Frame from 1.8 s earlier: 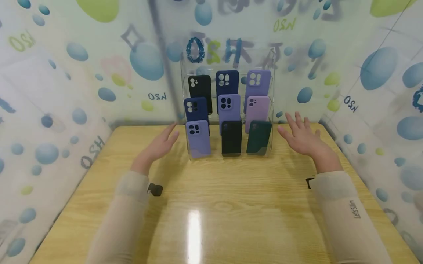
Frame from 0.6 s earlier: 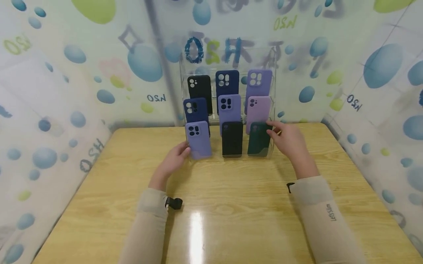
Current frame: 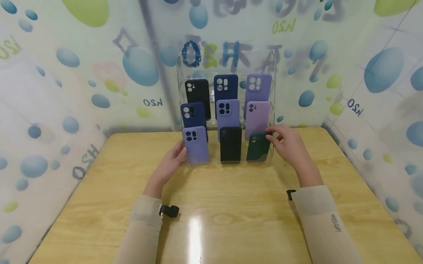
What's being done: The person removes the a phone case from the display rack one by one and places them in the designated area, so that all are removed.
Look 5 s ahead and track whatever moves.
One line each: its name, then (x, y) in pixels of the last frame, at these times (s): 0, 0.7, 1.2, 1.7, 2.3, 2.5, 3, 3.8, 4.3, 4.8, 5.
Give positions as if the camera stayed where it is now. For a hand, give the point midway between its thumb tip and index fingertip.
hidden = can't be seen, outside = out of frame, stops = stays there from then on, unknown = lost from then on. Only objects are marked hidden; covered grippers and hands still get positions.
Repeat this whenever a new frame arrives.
dark green phone case: (259, 147) (258, 144) (259, 142) (261, 142) (262, 135) (246, 141) (201, 182) (195, 193) stops
left hand: (182, 142) (182, 143) (182, 141) (184, 140) (185, 142) (185, 142) (186, 133) (186, 135) (187, 136) (190, 140) (190, 140)
right hand: (263, 133) (262, 133) (263, 132) (266, 130) (269, 121) (252, 123) (204, 160) (196, 174) (195, 176) (197, 183) (197, 186)

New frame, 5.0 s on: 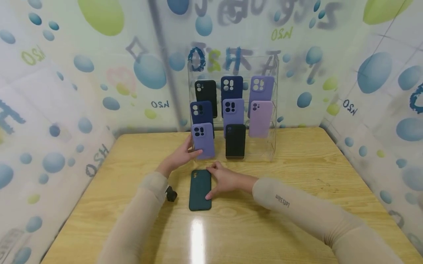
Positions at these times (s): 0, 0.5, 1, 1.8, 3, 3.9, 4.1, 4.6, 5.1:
black phone case: (235, 141) (235, 141) (235, 141) (236, 142) (237, 133) (225, 175) (226, 184) (224, 188) (223, 188)
right hand: (202, 181) (202, 180) (214, 145) (235, 135) (240, 124) (227, 160) (227, 169) (225, 174) (222, 193)

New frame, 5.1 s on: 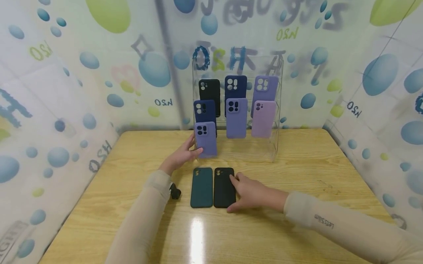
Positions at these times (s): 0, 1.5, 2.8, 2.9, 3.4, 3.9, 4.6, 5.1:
dark green phone case: (202, 187) (193, 186) stops
black phone case: (225, 187) (215, 186) stops
purple phone case: (206, 139) (206, 139) (205, 140) (206, 140) (205, 142) (205, 138) (219, 128) (227, 143)
right hand: (224, 192) (214, 189) (204, 138) (205, 137) (207, 135) (201, 129) (216, 117) (226, 128)

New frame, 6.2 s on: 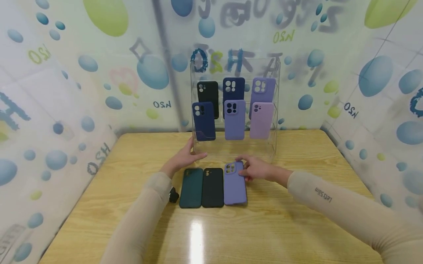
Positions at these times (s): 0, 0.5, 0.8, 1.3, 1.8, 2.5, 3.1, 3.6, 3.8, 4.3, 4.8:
right hand: (233, 167) (234, 176) (234, 177) (235, 177) (234, 175) (231, 147) (253, 109) (259, 109) (261, 110) stops

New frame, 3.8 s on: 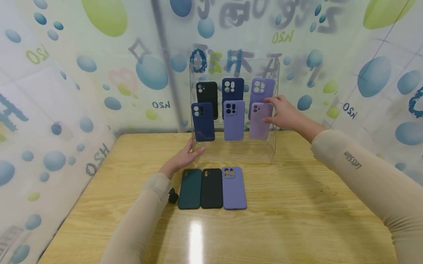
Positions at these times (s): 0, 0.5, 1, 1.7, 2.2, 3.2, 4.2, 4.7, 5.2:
pink phone case: (260, 121) (259, 122) (260, 122) (261, 119) (261, 113) (261, 165) (255, 185) stops
left hand: (196, 140) (193, 140) (193, 141) (191, 132) (191, 134) stops
right hand: (260, 110) (260, 110) (262, 111) (262, 108) (265, 99) (260, 147) (252, 169) (253, 174) (253, 175)

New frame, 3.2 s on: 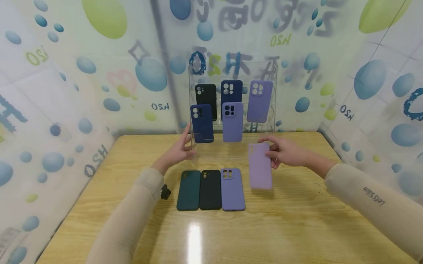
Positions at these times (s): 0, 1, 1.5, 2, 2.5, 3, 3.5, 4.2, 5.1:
pink phone case: (260, 166) (254, 186) stops
right hand: (258, 148) (251, 171) (252, 175) (252, 177) (252, 178) (251, 174) (243, 139) (235, 114) (236, 116)

